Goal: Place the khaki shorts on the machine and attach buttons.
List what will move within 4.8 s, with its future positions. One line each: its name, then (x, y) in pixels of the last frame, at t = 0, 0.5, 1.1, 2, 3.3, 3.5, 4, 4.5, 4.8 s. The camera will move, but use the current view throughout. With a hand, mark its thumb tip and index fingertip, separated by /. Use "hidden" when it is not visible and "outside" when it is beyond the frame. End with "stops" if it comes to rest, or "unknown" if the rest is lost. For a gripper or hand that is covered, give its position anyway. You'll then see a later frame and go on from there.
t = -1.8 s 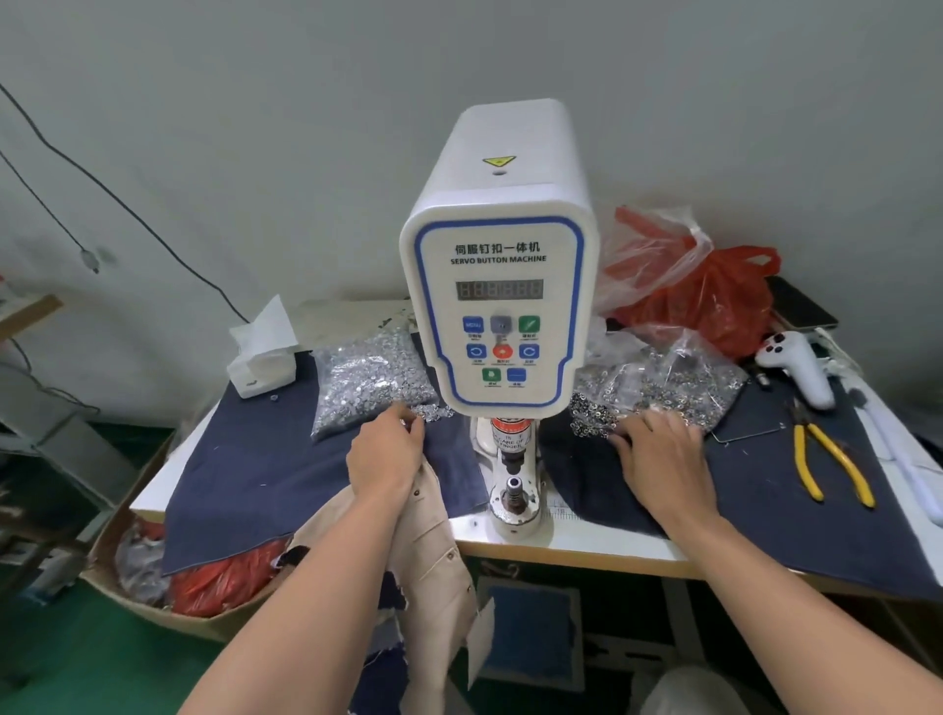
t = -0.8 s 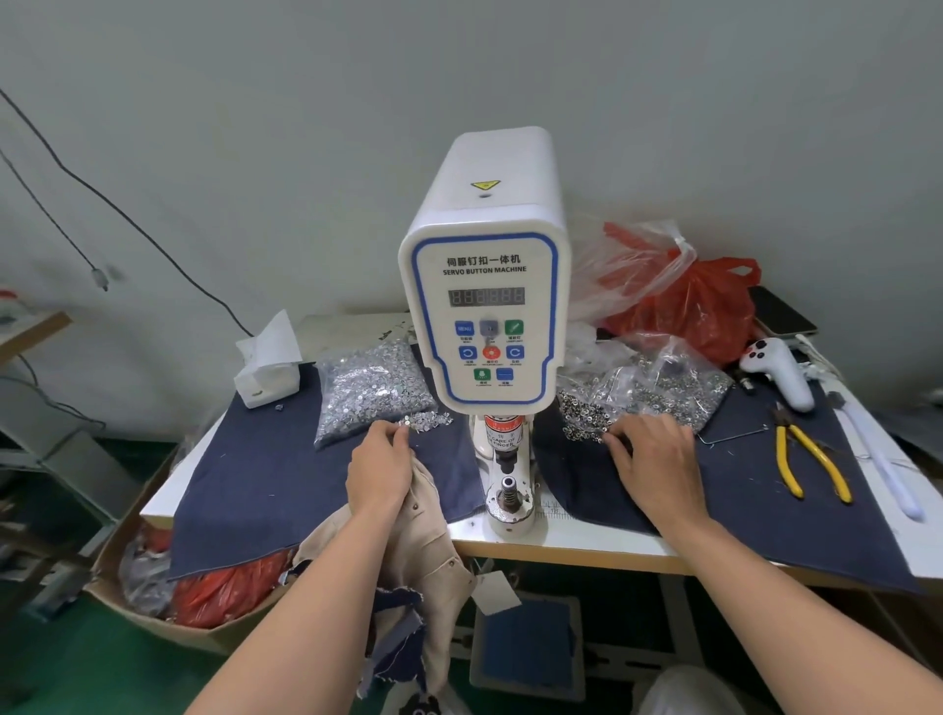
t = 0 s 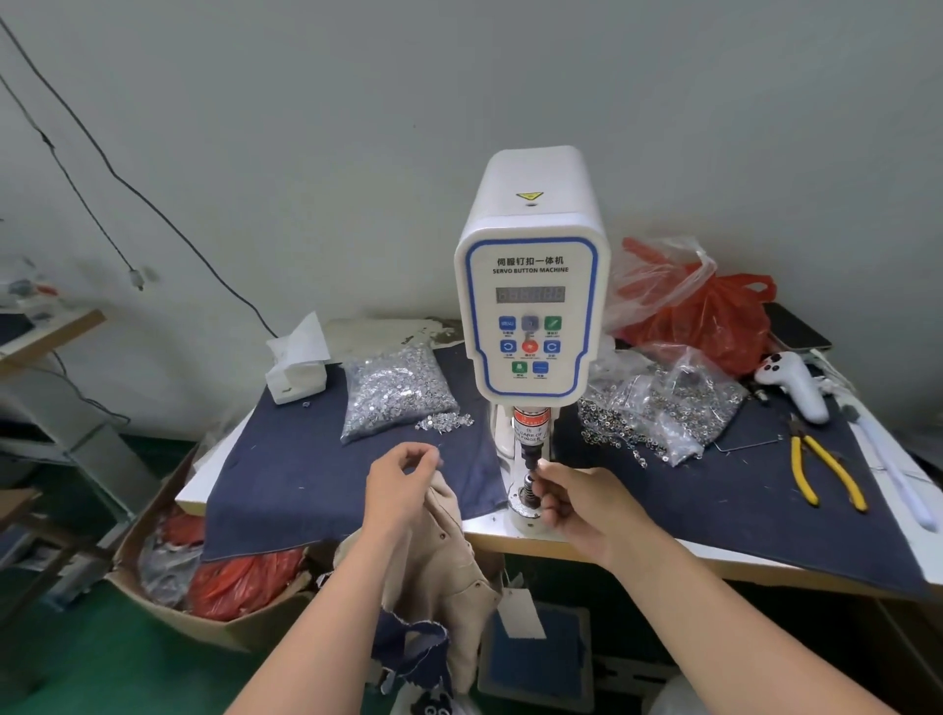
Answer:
khaki shorts: (435, 590) (461, 619) (500, 640) (500, 636) (485, 650) (484, 650) (487, 652) (487, 649) (497, 643)
small silver button part: hidden hidden (514, 511) (547, 495) (528, 475) (528, 472) (529, 475) stops
left hand: (434, 454)/(438, 457) (464, 481)/(472, 486) (516, 511)/(528, 524) (497, 500)/(524, 509) (474, 506)/(501, 517) (475, 506)/(502, 517) (475, 508)/(502, 519) (476, 504)/(503, 516) (480, 500)/(508, 511)
right hand: (533, 469)/(527, 482) (532, 466)/(527, 476) (517, 521)/(513, 509) (554, 506)/(548, 505) (526, 477)/(529, 472) (528, 477)/(529, 472) (532, 474)/(530, 474) (532, 477)/(530, 478) (561, 469)/(558, 479)

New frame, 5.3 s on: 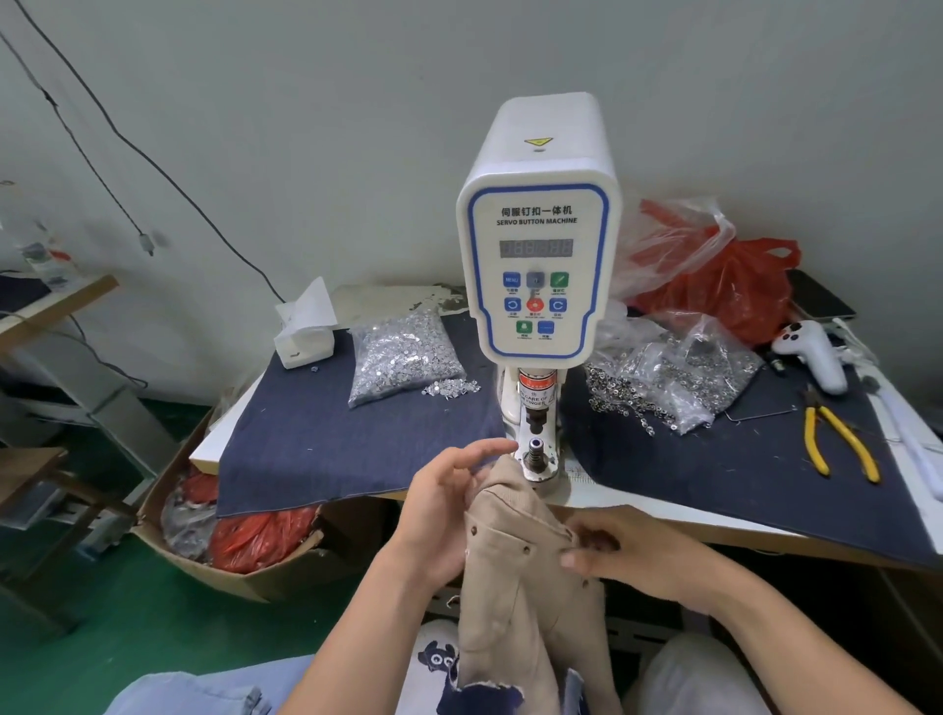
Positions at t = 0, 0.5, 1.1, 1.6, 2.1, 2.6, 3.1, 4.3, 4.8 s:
khaki shorts: (528, 590) (579, 587) (559, 601) (560, 607) (563, 612) (565, 587) (552, 543) (545, 551) (544, 550)
left hand: (492, 456)/(523, 446) (520, 526)/(519, 499) (535, 484)/(533, 506) (534, 485)/(540, 503) (534, 499)/(533, 523) (525, 476)/(521, 505) (505, 433)/(504, 456) (504, 441)/(502, 463) (503, 442)/(500, 463)
right hand: (556, 557)/(562, 552) (593, 501)/(584, 453) (568, 539)/(580, 531) (557, 527)/(557, 515) (548, 544)/(585, 533) (564, 489)/(582, 512) (556, 430)/(571, 463) (557, 434)/(564, 465) (557, 433)/(572, 467)

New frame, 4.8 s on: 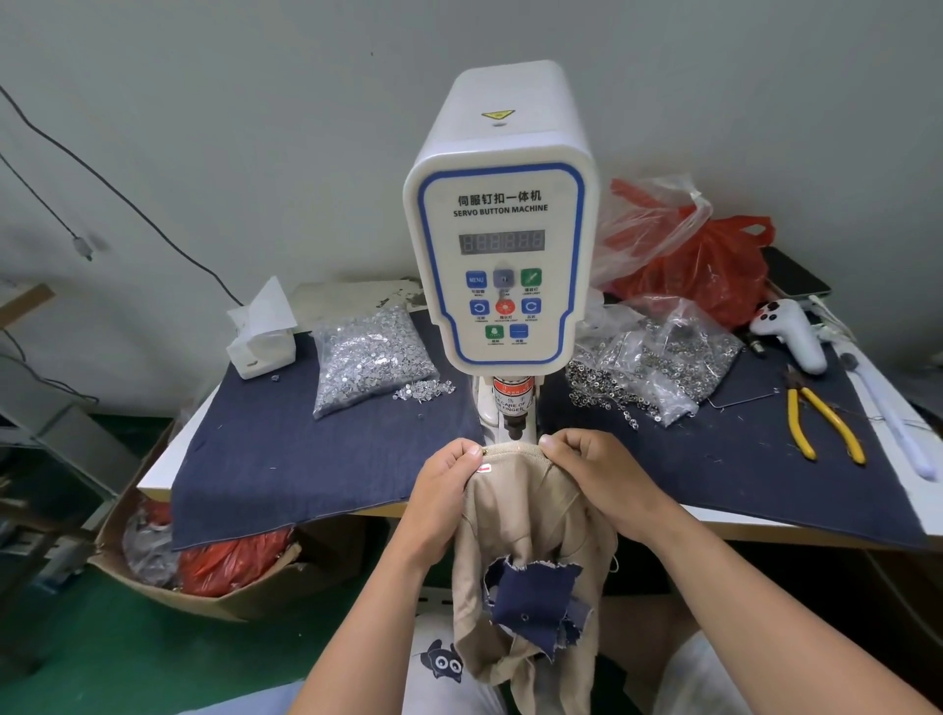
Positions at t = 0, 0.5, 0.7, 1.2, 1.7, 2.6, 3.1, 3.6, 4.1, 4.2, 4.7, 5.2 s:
khaki shorts: (530, 565) (528, 575) (534, 602) (558, 603) (437, 548) (451, 539) (448, 546) (485, 588) (522, 593) (528, 594) (539, 593) (524, 594)
small silver button part: hidden hidden hidden hidden hidden hidden hidden hidden (494, 460) (502, 462) (519, 460) (517, 444)
left hand: (481, 450)/(479, 473) (490, 458)/(486, 482) (530, 479)/(529, 508) (529, 497)/(523, 521) (398, 388)/(405, 388) (412, 415)/(401, 422) (417, 422)/(423, 425) (472, 441)/(477, 462) (502, 454)/(503, 481) (508, 456)/(510, 483) (510, 459)/(527, 474) (482, 461)/(506, 474)
right hand: (538, 436)/(555, 472) (539, 449)/(555, 483) (532, 479)/(564, 510) (585, 443)/(589, 469) (638, 416)/(641, 423) (636, 409)/(630, 404) (527, 436)/(534, 444) (516, 436)/(510, 447) (535, 440)/(527, 450) (533, 453)/(527, 460) (528, 449)/(528, 452) (518, 441)/(525, 443)

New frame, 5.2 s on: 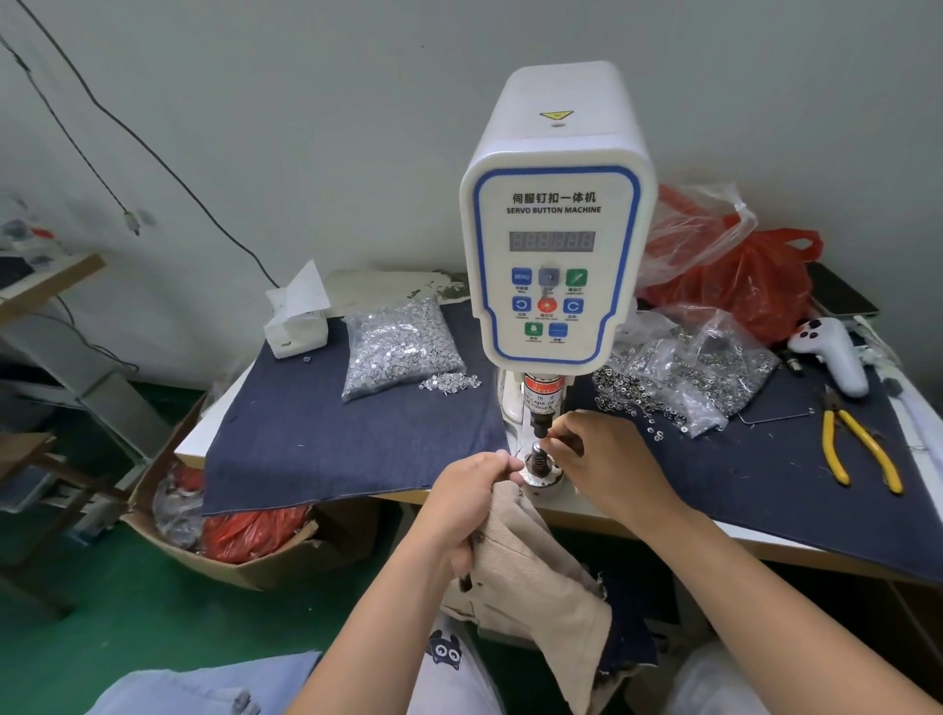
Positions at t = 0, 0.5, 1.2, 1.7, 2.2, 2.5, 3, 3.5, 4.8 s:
khaki shorts: (538, 590) (539, 593) (568, 600) (562, 565) (560, 555) (555, 559) (554, 561) (542, 568) (598, 604)
left hand: (505, 456)/(528, 471) (504, 445)/(523, 471) (541, 494)/(530, 497) (516, 447)/(523, 469) (509, 440)/(517, 461) (508, 440)/(518, 460) (508, 439)/(515, 459) (499, 453)/(505, 475) (544, 507)/(520, 471)
right hand: (542, 439)/(549, 442) (537, 484)/(532, 478) (567, 511)/(587, 540) (584, 441)/(607, 475) (577, 439)/(592, 472) (577, 437)/(585, 470) (577, 437)/(591, 472) (567, 456)/(582, 489) (551, 462)/(544, 464)

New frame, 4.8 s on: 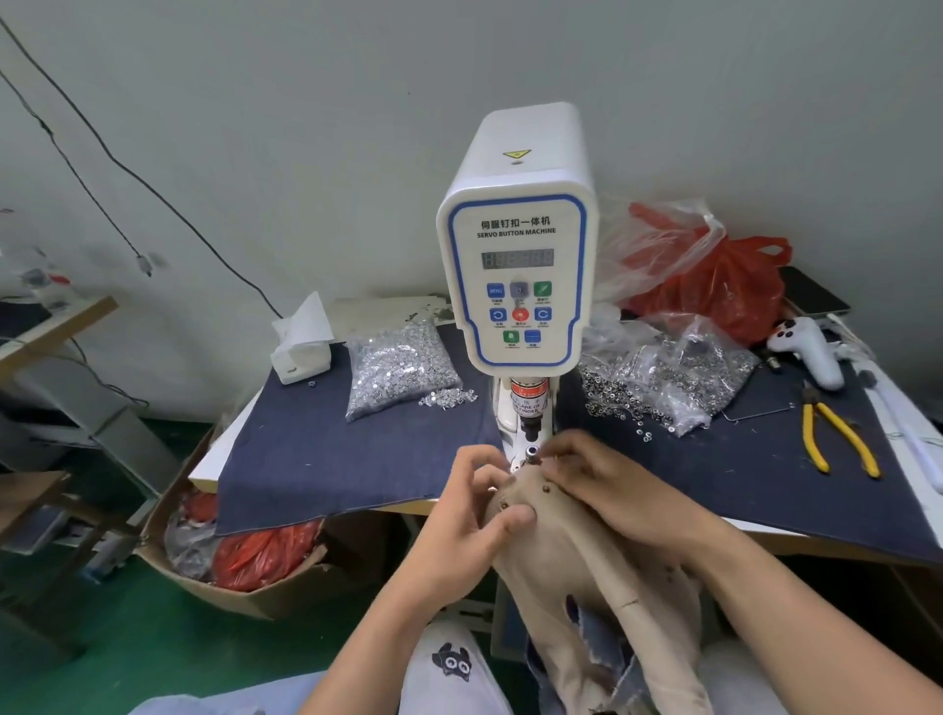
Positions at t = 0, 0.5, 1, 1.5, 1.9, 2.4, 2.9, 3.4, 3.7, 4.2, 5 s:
khaki shorts: (589, 590) (514, 602) (527, 603) (541, 587) (438, 529) (454, 526) (446, 545) (489, 583) (509, 587) (519, 584) (524, 580)
small silver button part: hidden hidden hidden hidden hidden hidden hidden (479, 443) (497, 445) (517, 441) (535, 445)
left hand: (535, 502)/(512, 471) (513, 494)/(528, 480) (530, 534)/(523, 527) (454, 434)/(453, 474) (435, 400)/(434, 402) (438, 399)/(440, 403) (447, 413)/(444, 408) (476, 450)/(477, 436) (495, 450)/(495, 442) (514, 443)/(519, 439) (532, 440)/(527, 442)
right hand: (540, 461)/(534, 463) (553, 528)/(560, 507) (540, 525)/(551, 517) (637, 410)/(640, 417) (639, 422)/(642, 417) (641, 410)/(647, 420) (607, 406)/(605, 418) (534, 439)/(536, 447) (534, 440)/(533, 446) (588, 435)/(568, 442) (621, 430)/(598, 443)

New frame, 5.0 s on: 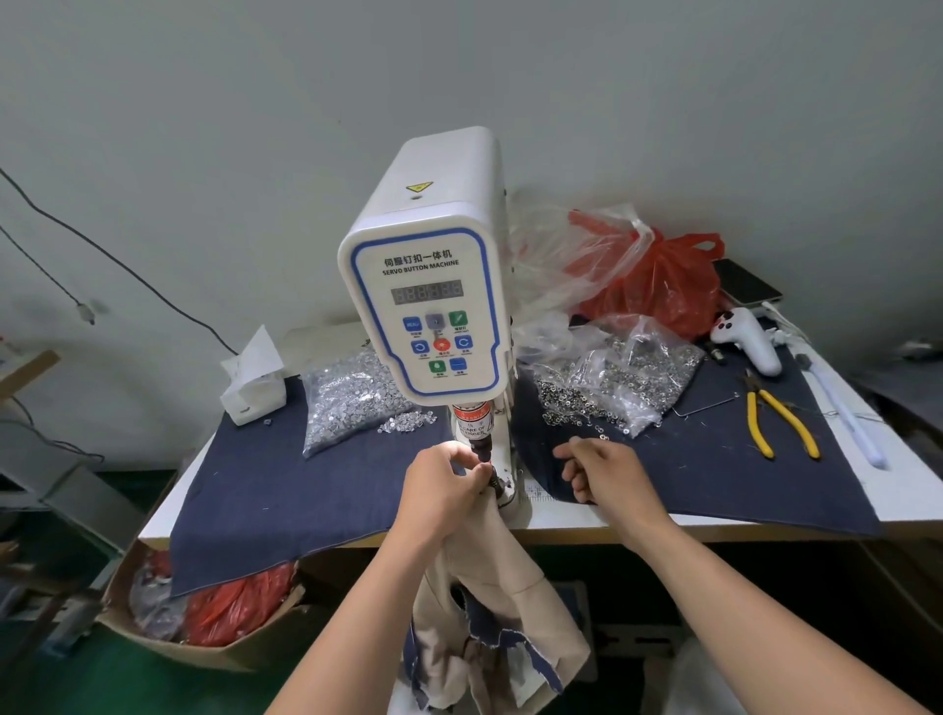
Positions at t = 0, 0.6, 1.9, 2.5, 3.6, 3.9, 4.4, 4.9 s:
khaki shorts: (489, 604) (490, 619) (499, 631) (533, 615) (506, 581) (507, 583) (506, 587) (519, 608)
left hand: (487, 459)/(481, 462) (437, 456)/(449, 468) (476, 482)/(489, 499) (492, 507)/(491, 530) (449, 465)/(457, 494) (451, 464)/(457, 493) (449, 466)/(457, 493) (489, 521)/(489, 533)
right hand: (574, 439)/(554, 454) (502, 484)/(496, 483) (494, 543)/(507, 552) (512, 495)/(533, 512) (514, 457)/(523, 483) (514, 455)/(524, 480) (514, 460)/(523, 487) (502, 509)/(509, 523)

